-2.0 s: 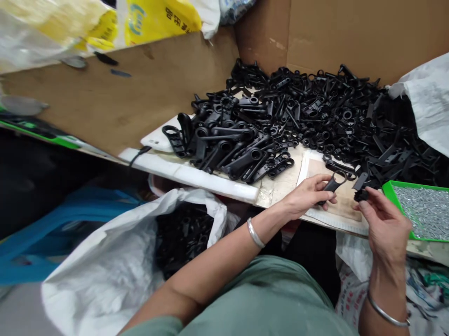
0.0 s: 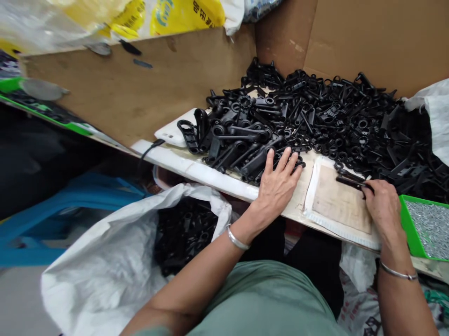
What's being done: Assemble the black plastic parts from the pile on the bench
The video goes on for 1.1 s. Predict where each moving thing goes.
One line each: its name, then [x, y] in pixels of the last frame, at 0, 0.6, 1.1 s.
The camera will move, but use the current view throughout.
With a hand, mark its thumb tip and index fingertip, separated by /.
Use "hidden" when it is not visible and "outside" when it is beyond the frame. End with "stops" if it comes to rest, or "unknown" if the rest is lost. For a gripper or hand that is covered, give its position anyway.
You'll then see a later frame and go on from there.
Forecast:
black plastic lever with ring end: [352, 183] [332, 201] [312, 186]
left hand: [292, 174]/[302, 168] [314, 183]/[316, 176] [319, 193]/[319, 180]
right hand: [367, 186]/[363, 183] [344, 194]/[339, 191] [343, 175]/[341, 173]

